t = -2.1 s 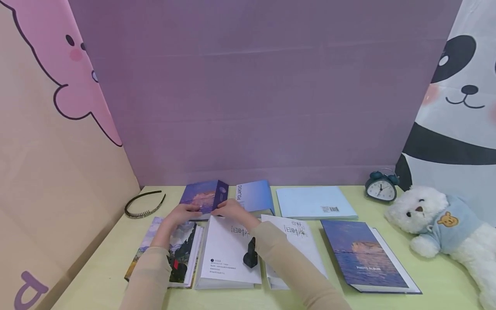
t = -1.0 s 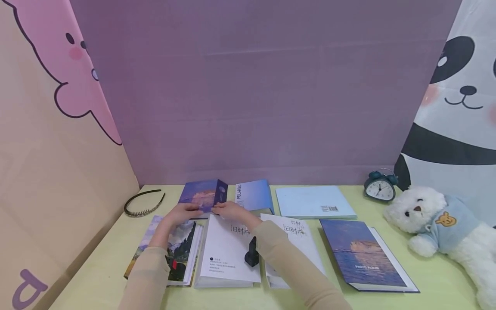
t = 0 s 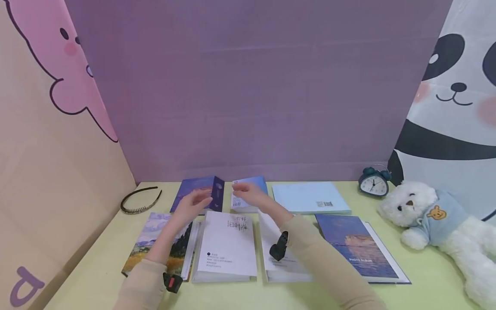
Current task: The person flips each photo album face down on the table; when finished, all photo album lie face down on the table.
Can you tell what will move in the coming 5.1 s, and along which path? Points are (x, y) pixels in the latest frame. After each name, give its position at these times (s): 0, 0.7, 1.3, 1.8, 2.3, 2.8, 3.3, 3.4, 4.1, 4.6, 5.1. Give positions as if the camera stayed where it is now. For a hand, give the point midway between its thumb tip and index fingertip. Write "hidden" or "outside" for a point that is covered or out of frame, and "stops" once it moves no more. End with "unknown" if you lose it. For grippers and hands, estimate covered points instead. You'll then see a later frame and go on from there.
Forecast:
large blue sunset photo album: (357, 247) (357, 247) (357, 247) (357, 247) (357, 247) (353, 246) (352, 244) (352, 243) (352, 237) (350, 230) (350, 227)
left hand: (221, 194) (273, 201) (311, 214) (332, 229) (338, 242) (340, 246) (340, 244) (339, 242) (343, 232) (344, 223) (348, 223)
right hand: (243, 188) (287, 198) (324, 211) (343, 231) (352, 250) (352, 258) (353, 258) (352, 257) (356, 243) (364, 232) (366, 228)

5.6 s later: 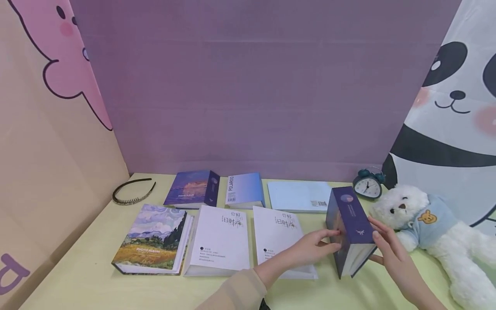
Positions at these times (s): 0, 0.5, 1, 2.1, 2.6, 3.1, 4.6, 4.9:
large blue sunset photo album: (350, 231) (353, 236) (352, 242) stops
left hand: (347, 235) (349, 246) (347, 259) (346, 267) (345, 266) (344, 257) (261, 226) (264, 231)
right hand: (374, 222) (382, 226) (383, 235) (377, 245) unknown

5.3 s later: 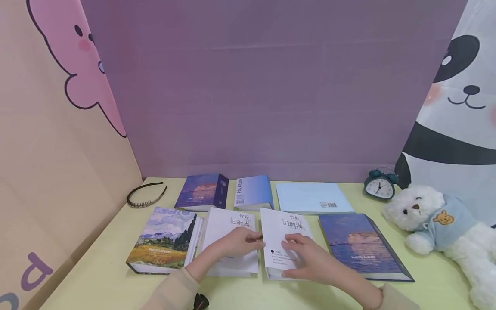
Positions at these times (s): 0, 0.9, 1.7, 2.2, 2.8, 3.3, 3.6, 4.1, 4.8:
white photo album with lettering: (291, 243) (290, 237) (281, 229) (276, 226) (284, 227) (297, 231) (299, 237) (299, 241) (295, 244)
left hand: (273, 236) (274, 224) (275, 211) (276, 205) (282, 213) (293, 232) (292, 241) (292, 249) (288, 250)
right hand: (290, 254) (290, 244) (291, 227) (292, 223) (302, 216) (320, 213) (321, 220) (326, 233) (323, 237)

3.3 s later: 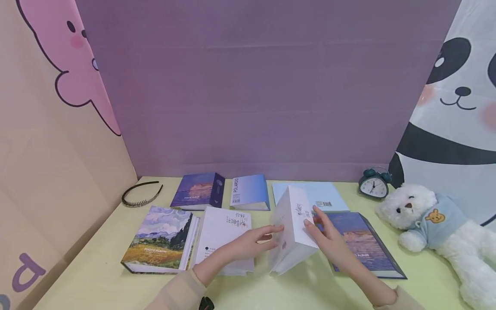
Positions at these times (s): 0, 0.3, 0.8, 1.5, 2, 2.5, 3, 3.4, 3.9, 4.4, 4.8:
white photo album with lettering: (293, 230) (295, 236) (295, 240) stops
left hand: (289, 231) (288, 240) (288, 248) (284, 248) (285, 249) (285, 247) (284, 242) (272, 226) (244, 219) (221, 218) (215, 230)
right hand: (315, 212) (316, 219) (321, 232) (318, 236) (316, 234) (317, 232) (316, 231) (305, 222) (272, 226) (252, 236) (249, 241)

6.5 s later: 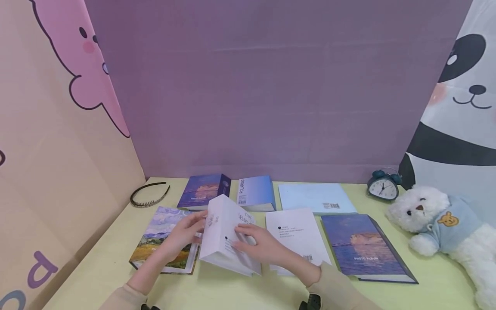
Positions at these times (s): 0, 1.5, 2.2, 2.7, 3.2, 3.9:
white photo album with lettering: (229, 235) (235, 226) (252, 227) (256, 230) (239, 236) (230, 238)
left hand: (219, 214) (236, 212) (251, 225) (252, 232) (239, 233) (228, 239)
right hand: (244, 233) (252, 213) (266, 213) (274, 215) (268, 226) (261, 231)

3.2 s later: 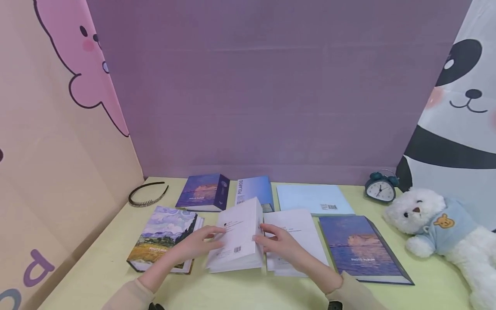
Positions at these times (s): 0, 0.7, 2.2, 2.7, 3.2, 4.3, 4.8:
left hand: (237, 233) (226, 239) (225, 238) (226, 233) (211, 221) (167, 224) (165, 227)
right hand: (266, 227) (259, 231) (260, 226) (260, 226) (239, 222) (192, 244) (190, 247)

